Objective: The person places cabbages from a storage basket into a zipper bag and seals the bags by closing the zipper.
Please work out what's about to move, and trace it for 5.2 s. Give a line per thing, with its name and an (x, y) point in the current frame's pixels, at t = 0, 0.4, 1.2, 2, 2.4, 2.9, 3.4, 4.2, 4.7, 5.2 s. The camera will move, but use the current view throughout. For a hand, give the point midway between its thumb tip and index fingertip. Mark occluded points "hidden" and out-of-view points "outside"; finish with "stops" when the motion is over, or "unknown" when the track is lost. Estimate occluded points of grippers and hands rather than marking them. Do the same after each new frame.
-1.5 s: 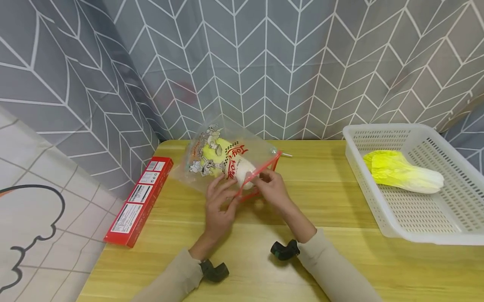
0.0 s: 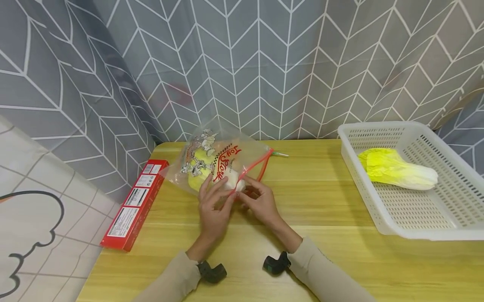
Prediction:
right hand: (236, 185) (236, 188) (248, 183) (264, 165) (289, 151) (325, 139) (363, 135) (396, 156) (398, 163) (398, 168)

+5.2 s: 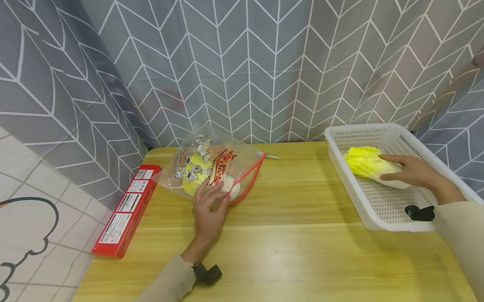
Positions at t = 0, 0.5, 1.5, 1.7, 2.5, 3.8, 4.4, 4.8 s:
yellow and white napa cabbage: (376, 167) (373, 162) (373, 162) (373, 160) (383, 145) (334, 126) (299, 132) (282, 137)
right hand: (381, 167) (380, 162) (385, 161) (389, 157) (403, 142) (354, 124) (318, 128) (300, 133)

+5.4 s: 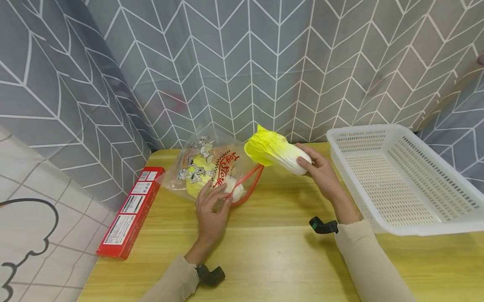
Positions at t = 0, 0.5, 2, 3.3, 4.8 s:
yellow and white napa cabbage: (277, 152) (275, 168) (284, 193) (270, 177) (255, 172)
right hand: (297, 152) (296, 167) (301, 188) (286, 175) (272, 174)

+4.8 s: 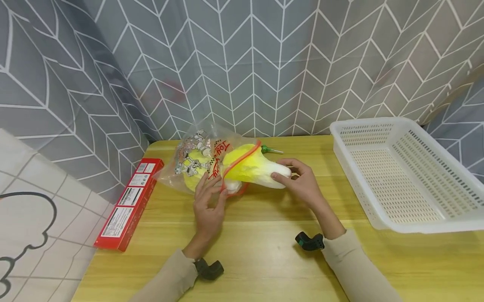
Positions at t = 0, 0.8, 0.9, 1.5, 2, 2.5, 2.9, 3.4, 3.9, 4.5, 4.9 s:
yellow and white napa cabbage: (256, 167) (250, 163) (249, 163) (244, 160) (240, 157) (242, 157) (243, 157) (243, 162) (244, 157) (241, 161) (238, 161)
right hand: (274, 169) (266, 168) (266, 168) (264, 164) (260, 160) (261, 160) (262, 160) (264, 161) (260, 164) (256, 164) (253, 165)

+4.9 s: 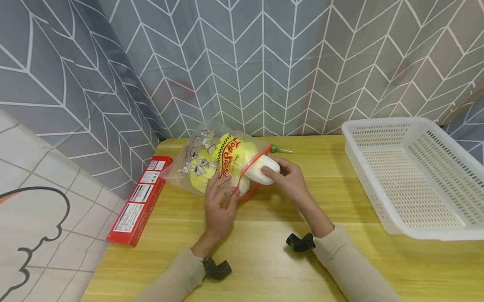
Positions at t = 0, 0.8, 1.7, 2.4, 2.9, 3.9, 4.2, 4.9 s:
clear Toy Story zipper bag: (218, 156) (218, 157) (220, 157) (222, 159) (223, 159) (239, 169) stops
yellow and white napa cabbage: (247, 160) (241, 153) (238, 148) (241, 151) (243, 153) (253, 155) stops
yellow and white napa cabbage: (218, 175) (219, 175) (220, 176) (220, 179) (222, 178) (243, 185) (244, 184) (249, 182)
left hand: (236, 192) (236, 192) (238, 194) (241, 195) (244, 197) (277, 196) (282, 194) (251, 177)
right hand: (262, 164) (258, 159) (257, 157) (262, 164) (281, 169) (293, 167) stops

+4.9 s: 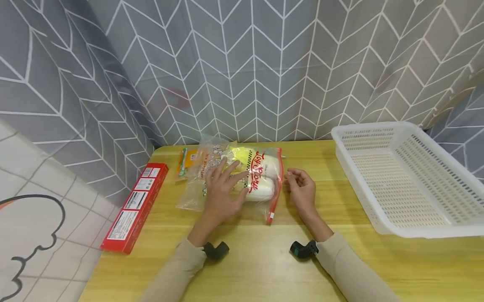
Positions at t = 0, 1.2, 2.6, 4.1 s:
clear Toy Story zipper bag: (233, 176) (242, 177) (265, 190) (277, 201)
yellow and white napa cabbage: (249, 159) (256, 158) (260, 171) (264, 180)
yellow and white napa cabbage: (243, 186) (253, 183) (283, 191) (294, 194)
left hand: (245, 181) (245, 182) (264, 204) (258, 198)
right hand: (286, 172) (283, 210) (310, 171) (312, 164)

